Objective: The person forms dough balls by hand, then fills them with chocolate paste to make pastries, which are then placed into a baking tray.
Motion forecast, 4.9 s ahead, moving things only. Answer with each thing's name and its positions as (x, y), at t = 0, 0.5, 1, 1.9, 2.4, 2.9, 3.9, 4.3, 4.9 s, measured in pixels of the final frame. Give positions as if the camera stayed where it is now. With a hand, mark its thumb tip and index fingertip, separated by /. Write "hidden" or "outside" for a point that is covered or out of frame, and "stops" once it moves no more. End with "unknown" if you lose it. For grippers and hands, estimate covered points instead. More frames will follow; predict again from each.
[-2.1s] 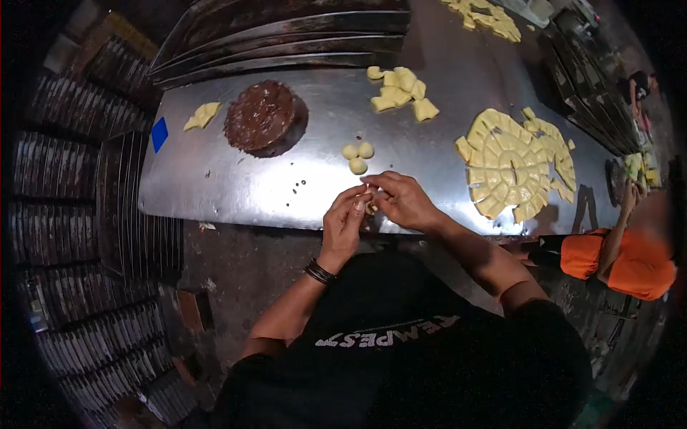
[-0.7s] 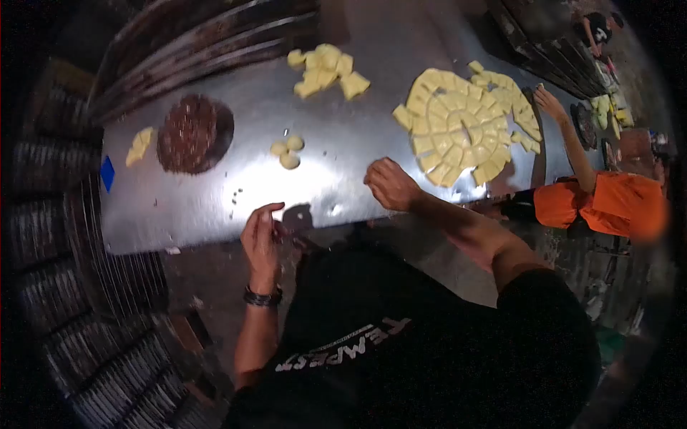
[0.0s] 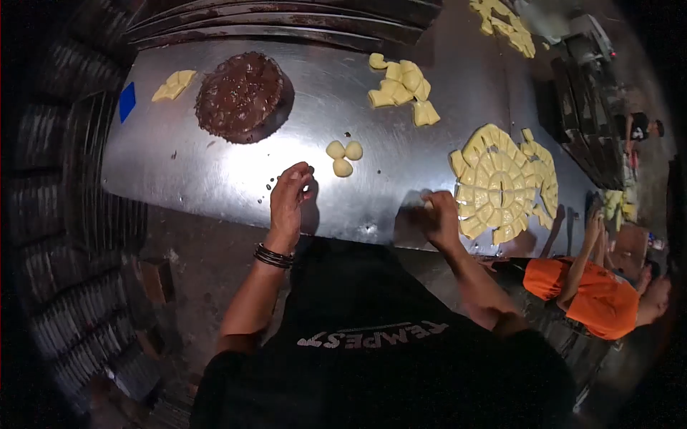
cluster of yellow dough balls: (343, 157) (346, 157) (344, 164) outside outside stops
filled yellow dough ball: (428, 204) (359, 160) hidden hidden hidden hidden hidden hidden hidden
yellow dough piece: (421, 114) (421, 114) (421, 114) (421, 114) (421, 114) (423, 117) (300, 193) (225, 123) (323, 168)
yellow dough piece: (432, 113) (432, 113) (432, 113) (432, 113) (432, 113) (431, 120) (444, 144) stops
left hand: (293, 170)/(306, 166) (320, 143)/(329, 140) (319, 138)/(322, 130) (158, 143)/(185, 136) (183, 133)/(213, 128) (376, 176)/(387, 171) (254, 170)/(263, 148) (184, 188)/(188, 182) (299, 160)/(310, 155)
right hand: (419, 211)/(427, 199) (356, 165)/(371, 147) (352, 170)/(347, 148) outside outside (432, 122)/(436, 112) (298, 199)/(275, 178) (225, 125)/(219, 119) (337, 170)/(319, 147)

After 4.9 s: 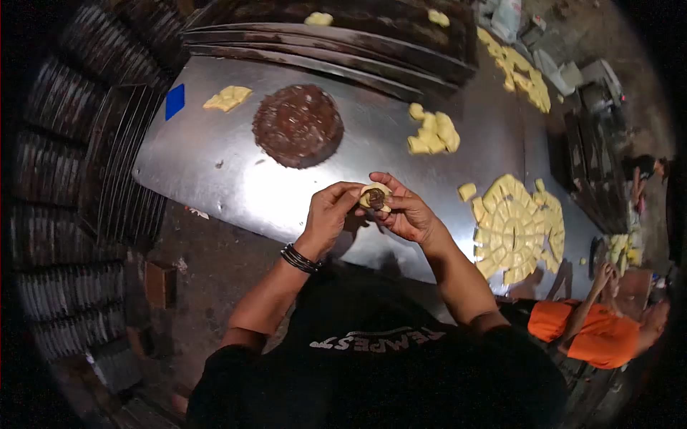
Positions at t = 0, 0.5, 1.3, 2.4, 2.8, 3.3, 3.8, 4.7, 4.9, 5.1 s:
yellow dough piece: (375, 198) (387, 233) (339, 223) hidden hidden (452, 198) (410, 167) stops
yellow dough piece: (467, 192) (467, 192) (467, 192) (467, 192) (467, 192) (467, 192) (466, 193) (287, 157) (297, 148) (293, 155)
left hand: (357, 189)/(365, 186) (381, 239)/(385, 228) (330, 230)/(330, 217) (318, 267)/(321, 255) (288, 233)/(295, 222) (340, 230)/(344, 219) (388, 247)/(388, 239) (254, 188)/(260, 176) (243, 193)/(246, 187) (225, 194)/(236, 189)
right hand: (388, 201)/(372, 180) (399, 232)/(391, 217) (351, 220)/(345, 213) (437, 249)/(436, 246) (443, 243)/(445, 241) (448, 199)/(454, 189) (472, 199)/(465, 187) (284, 164)/(271, 147) (293, 148)/(284, 138) (287, 156)/(278, 148)

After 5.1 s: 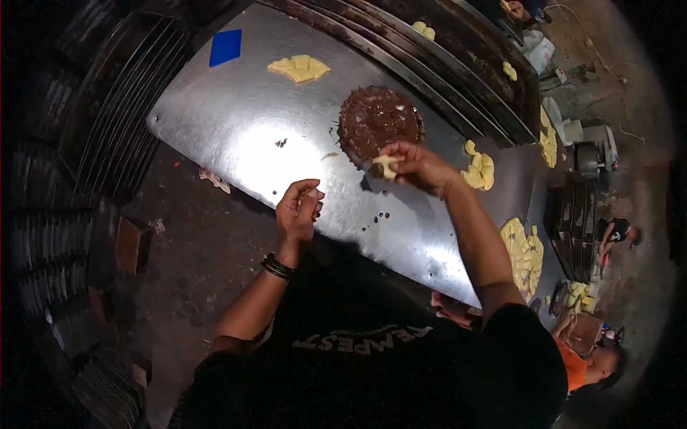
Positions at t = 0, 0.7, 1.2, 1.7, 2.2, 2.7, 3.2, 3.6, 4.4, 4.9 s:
yellow dough piece: (386, 165) (418, 258) (396, 238) (421, 234) (435, 244) (447, 252) (456, 259) (468, 202) (466, 207) (466, 207)
yellow dough piece: (492, 241) (492, 241) (492, 241) (492, 241) (492, 241) (492, 241) (492, 241) (492, 241) (398, 238) (388, 237)
left hand: (311, 189)/(317, 184) (411, 256)/(412, 255) (389, 248)/(393, 230) (397, 221)/(415, 235) (431, 228)/(446, 234) (428, 258)/(445, 251) (389, 226)/(417, 231) (400, 229)/(420, 226) (378, 244)/(404, 187) (278, 276)/(335, 218)
right hand: (393, 169)/(381, 156) (436, 264)/(427, 251) (403, 243)/(402, 235) (427, 242)/(431, 233) (465, 267)/(467, 273) (465, 242)/(467, 239) (457, 257)/(463, 254) (470, 204)/(470, 200) (418, 258)/(421, 235) (400, 269)/(395, 248)

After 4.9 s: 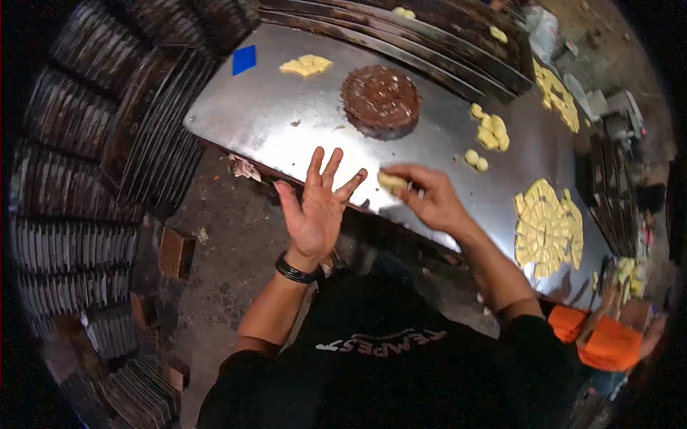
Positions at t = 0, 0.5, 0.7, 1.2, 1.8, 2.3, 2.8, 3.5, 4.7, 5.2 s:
yellow dough piece: (392, 182) (424, 185) (467, 210) (446, 204) (374, 212) (407, 181) (380, 115) (382, 140) (435, 180) (416, 179)
left hand: (269, 184)/(324, 146) (330, 194)/(397, 155) (389, 176)/(458, 142) (411, 215)/(446, 172) (323, 188)/(304, 168) (355, 184)/(358, 181) (301, 150)/(309, 148) (357, 101)/(372, 107) (445, 165)/(440, 157) (420, 178)/(417, 162)
right hand: (393, 194)/(384, 170) (455, 206)/(442, 194) (489, 218)/(479, 204) (483, 215)/(468, 193) (390, 209)/(361, 190) (425, 171)/(411, 160) (379, 109)/(375, 102) (393, 119)/(386, 104) (447, 178)/(443, 172) (437, 177)/(429, 162)

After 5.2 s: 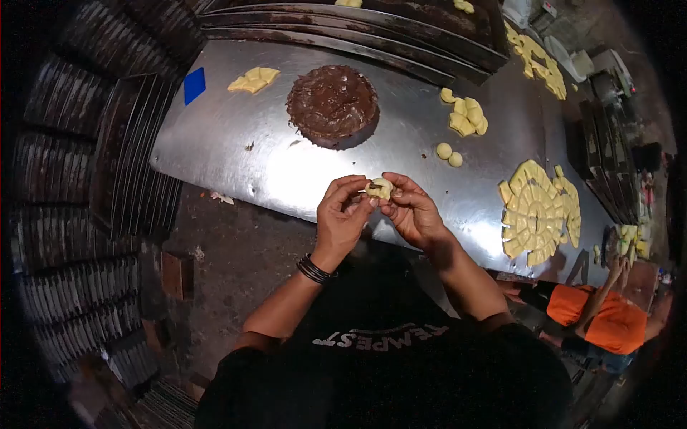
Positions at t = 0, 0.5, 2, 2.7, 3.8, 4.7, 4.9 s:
yellow dough piece: (379, 190) (433, 222) (427, 224) (407, 172) (387, 196) (475, 221) (473, 226)
left hand: (372, 200)/(367, 182) (411, 234)/(419, 225) (415, 222)/(418, 217) (390, 189)/(386, 171) (378, 196)/(378, 190) (458, 217)/(454, 211) (408, 200)/(407, 190)
right hand: (394, 193)/(385, 176) (446, 215)/(441, 206) (436, 220)/(435, 215) (418, 171)/(413, 168) (391, 199)/(391, 194) (474, 234)/(476, 227) (473, 246)/(475, 243)

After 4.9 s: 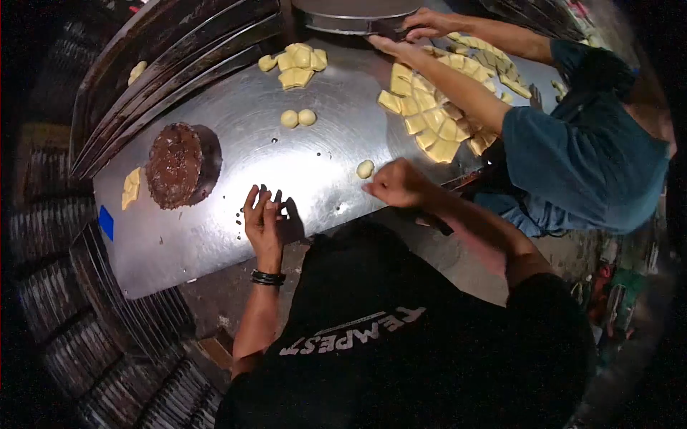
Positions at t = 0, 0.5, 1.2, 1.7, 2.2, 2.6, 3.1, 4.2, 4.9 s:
yellow dough piece: (365, 168) hidden hidden hidden (293, 107) (293, 107) (293, 107) (293, 107) hidden
yellow dough piece: hidden hidden (316, 57) (316, 57) (317, 52) (322, 55) (357, 90) (346, 199) (187, 177)
yellow dough chunk: hidden hidden hidden hidden hidden (320, 66) (337, 109) (238, 122) hidden
left hand: (268, 203)/(269, 191) (239, 204)/(243, 193) (247, 111)/(263, 108) (254, 98)/(274, 106) (232, 145)/(246, 139) (219, 203)/(242, 192) (317, 114)/(324, 112) (301, 172)/(275, 161) (200, 281)/(201, 272)
right hand: (379, 188)/(378, 184) (369, 144)/(369, 139) (391, 145)/(391, 140) (327, 105)/(335, 98) (310, 51)/(313, 43) (313, 45)/(316, 41) (362, 74)/(358, 70) (337, 202)/(308, 180) (188, 175)/(182, 180)

